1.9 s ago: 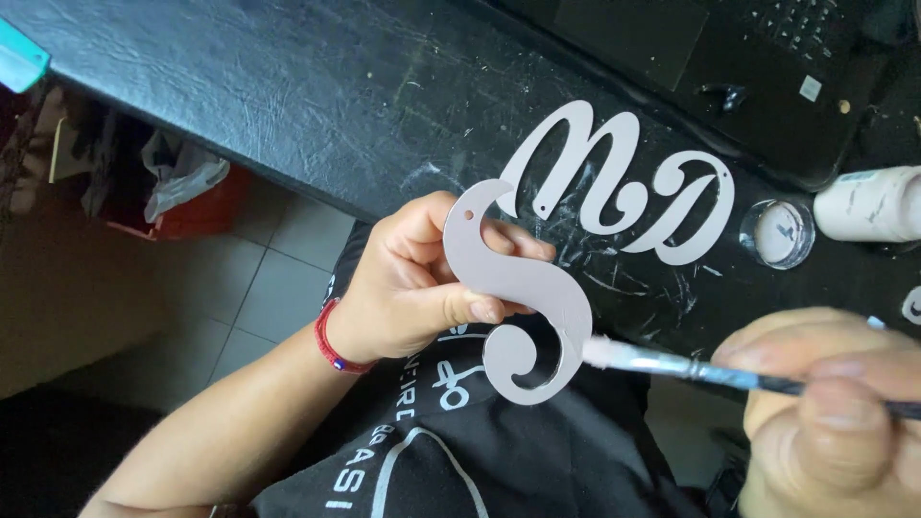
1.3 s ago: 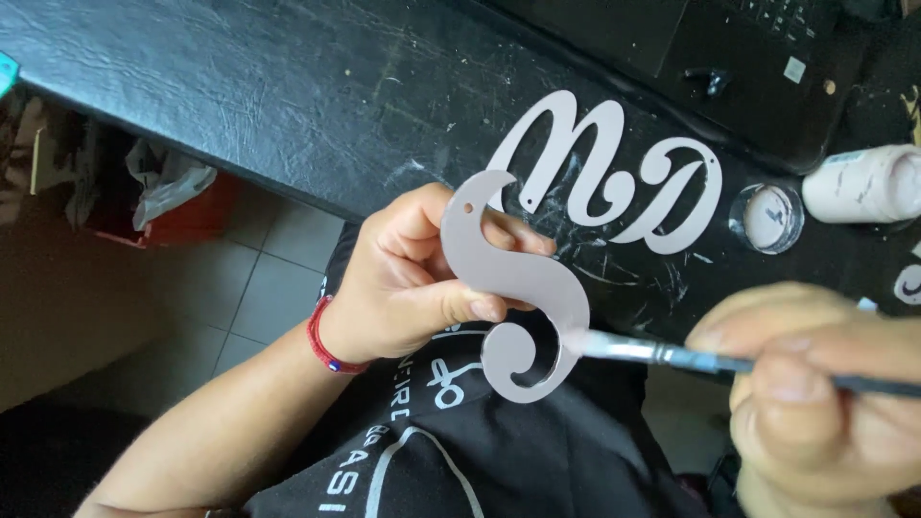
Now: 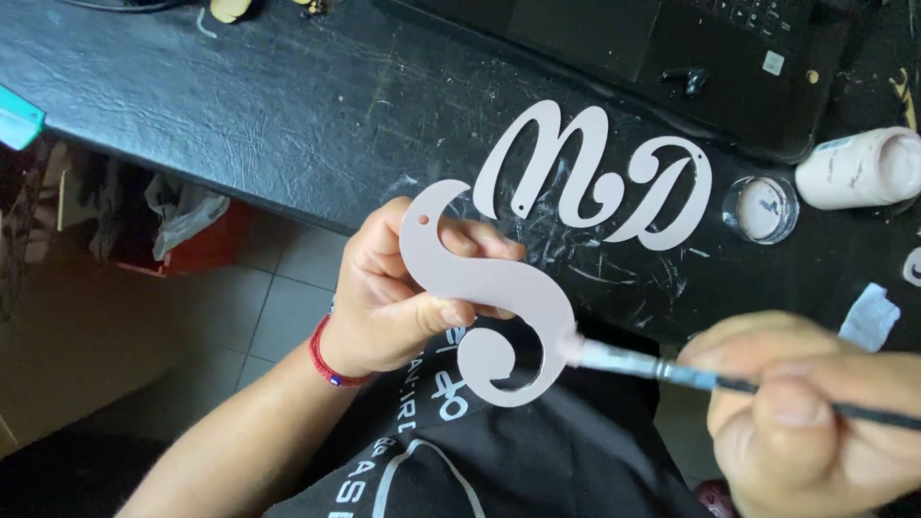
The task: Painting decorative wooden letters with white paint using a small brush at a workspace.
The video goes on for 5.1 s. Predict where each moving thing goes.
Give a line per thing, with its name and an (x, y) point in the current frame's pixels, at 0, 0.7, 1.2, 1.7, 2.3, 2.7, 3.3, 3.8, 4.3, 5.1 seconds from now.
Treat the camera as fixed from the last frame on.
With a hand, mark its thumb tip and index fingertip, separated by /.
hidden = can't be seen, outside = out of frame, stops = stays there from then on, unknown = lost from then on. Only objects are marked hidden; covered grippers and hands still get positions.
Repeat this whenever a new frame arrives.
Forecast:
pale wooden letter S: (486, 282) (481, 270) (488, 270) (503, 268) (512, 273) (509, 281) (497, 285) (362, 241) (372, 243) (371, 241)
small black-handled paintbrush: (748, 386) (757, 426) (761, 426) (734, 450) (665, 442) (669, 444) (692, 440) (560, 290) (503, 293) (524, 273)
left hand: (465, 315)/(457, 250) (465, 310)/(438, 247) (473, 308)/(444, 249) (490, 305)/(463, 251) (498, 306)/(477, 247) (495, 311)/(478, 260) (491, 319)/(472, 266) (373, 261)/(341, 246) (379, 263)/(352, 245) (378, 260)/(353, 243)
right hand: (812, 392)/(806, 371) (808, 447)/(809, 420) (790, 435)/(805, 415) (752, 399)/(735, 416) (654, 463)/(693, 450) (678, 508)/(688, 464) (728, 490)/(694, 418) (533, 282)/(533, 278) (478, 290)/(493, 279) (486, 270)/(505, 264)

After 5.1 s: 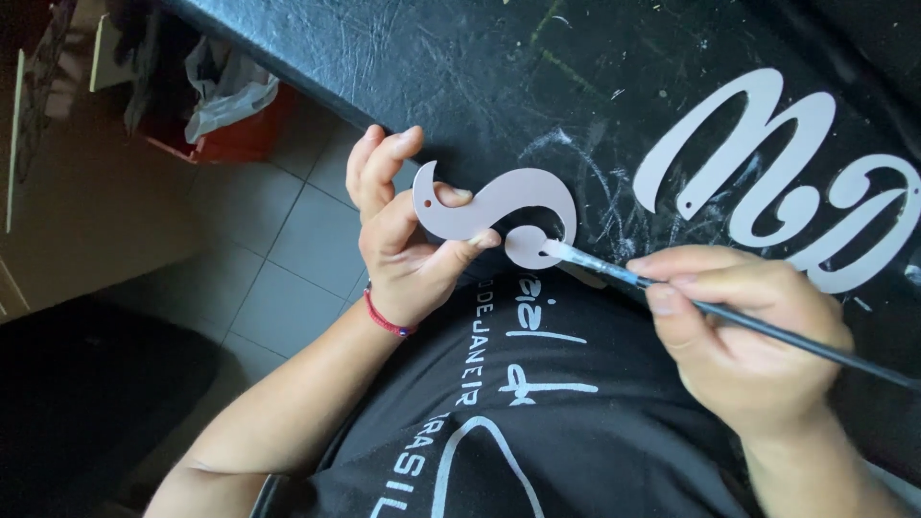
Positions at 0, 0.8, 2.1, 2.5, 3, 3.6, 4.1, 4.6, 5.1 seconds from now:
small black-handled paintbrush: (712, 308) (710, 287) (706, 262) (718, 264) (694, 262) (706, 255) (698, 281) (724, 316) (742, 285)
right hand: (653, 287)/(682, 286) (645, 270)/(672, 265) (656, 244)/(686, 245) (668, 242)/(689, 247) (652, 247)/(678, 244) (677, 232)/(688, 245) (647, 260)/(657, 271) (678, 300)/(697, 299) (697, 264)/(691, 278)

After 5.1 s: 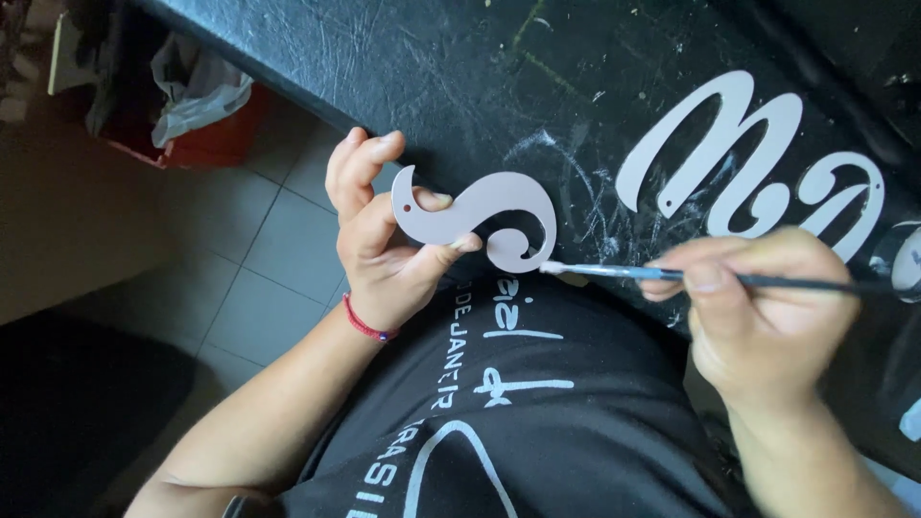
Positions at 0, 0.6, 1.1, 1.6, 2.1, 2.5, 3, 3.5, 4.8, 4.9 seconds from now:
pale wooden letter S: (469, 206) (468, 205) (470, 212) (621, 436) outside outside outside outside outside outside
small black-handled paintbrush: (722, 279) (726, 250) (817, 213) outside outside outside outside outside outside outside
left hand: (474, 236)/(442, 203) (471, 234)/(442, 203) (472, 242)/(444, 208) (590, 451)/(615, 383) outside outside outside outside outside outside
right hand: (679, 260)/(673, 273) (682, 223)/(685, 243) (881, 223)/(822, 217) unknown

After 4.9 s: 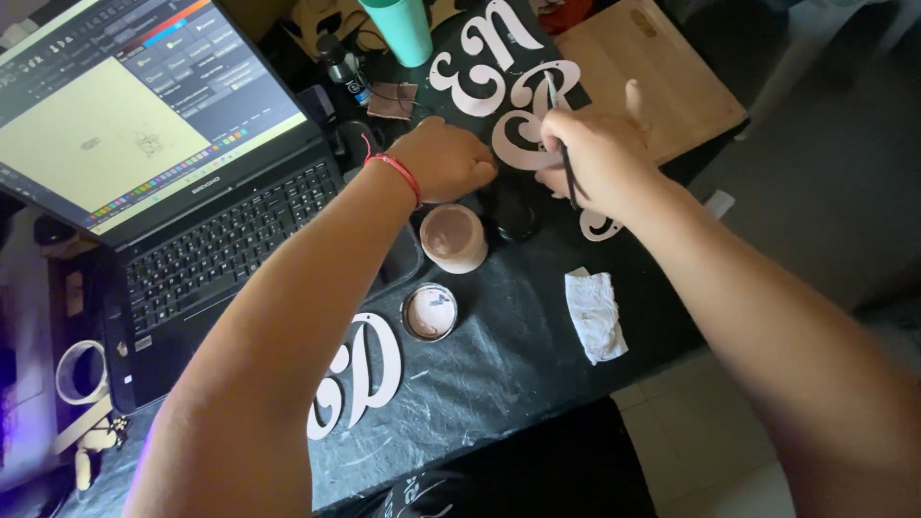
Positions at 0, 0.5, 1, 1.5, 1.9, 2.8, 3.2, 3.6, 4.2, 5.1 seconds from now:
pale wooden letter S: (541, 158) (511, 160) stops
small black-handled paintbrush: (563, 144) (544, 124) (740, 214) (455, 440) (493, 432) outside outside (327, 511) (486, 191) (432, 206)
pale wooden letter M: (322, 403) (322, 403) (322, 403) (322, 403) (322, 403) (269, 417) (271, 459) (255, 476) (254, 448) (254, 448)
left hand: (486, 166)/(472, 180) (460, 144)/(435, 174) (269, 316)/(301, 316) outside outside (232, 459)/(196, 429) outside/(148, 486) outside/(170, 494) outside/(196, 450) outside/(221, 437)
right hand: (561, 165)/(561, 149) (535, 152)/(544, 140) (789, 237)/(740, 233) (530, 493)/(448, 464) (496, 480)/(494, 429) outside outside (305, 495)/(319, 484) (465, 190)/(468, 185) (427, 228)/(429, 220)

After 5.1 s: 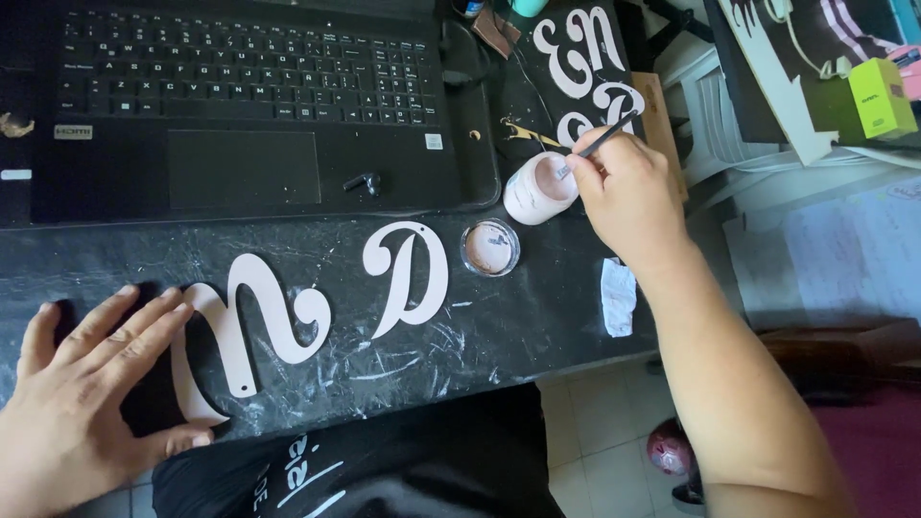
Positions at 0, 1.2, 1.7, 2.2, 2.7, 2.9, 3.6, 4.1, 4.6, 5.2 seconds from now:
small black-handled paintbrush: (596, 144) (680, 153) (450, 302) (343, 282) (344, 326) (339, 341) (374, 337) (331, 260) (350, 328) (343, 286)
left hand: (210, 440)/(187, 301) (214, 446)/(182, 297) (227, 433)/(174, 292) stops
right hand: (575, 161)/(580, 155) (673, 148)/(676, 144) (442, 302)/(457, 284) (306, 281)/(308, 274) (311, 317)/(309, 314) (308, 330)/(303, 329) (324, 352)/(320, 343) (291, 289)/(294, 285) (305, 331)/(301, 327) (301, 293)/(300, 294)

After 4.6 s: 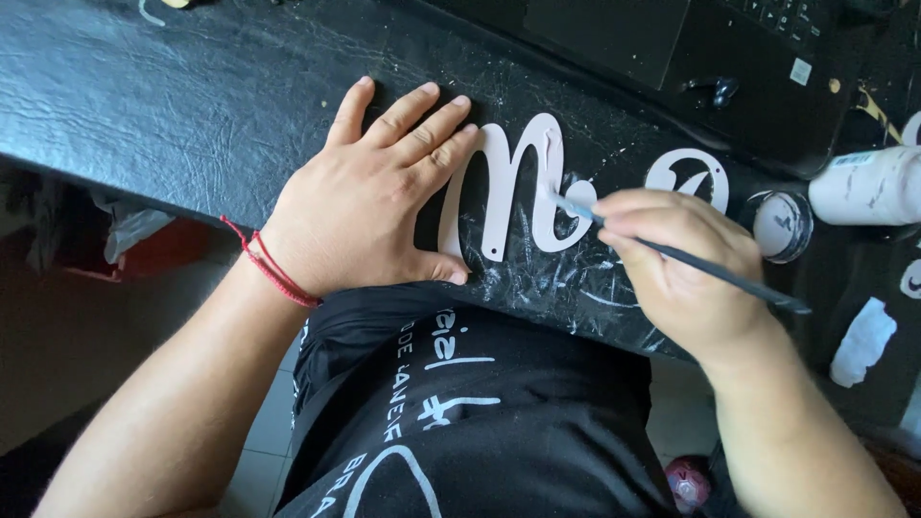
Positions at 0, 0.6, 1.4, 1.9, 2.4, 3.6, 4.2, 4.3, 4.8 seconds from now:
small black-handled paintbrush: (671, 252) (697, 203) (747, 230) (744, 184) (648, 291) (658, 312) (738, 195) (742, 190) (762, 177)
right hand: (599, 229)/(613, 225) (626, 188)/(633, 190) (696, 217)/(705, 220) (668, 179)/(685, 178) (625, 275)/(642, 281) (626, 291)/(642, 301) (692, 187)/(698, 185) (686, 182)/(697, 181) (677, 196)/(691, 179)

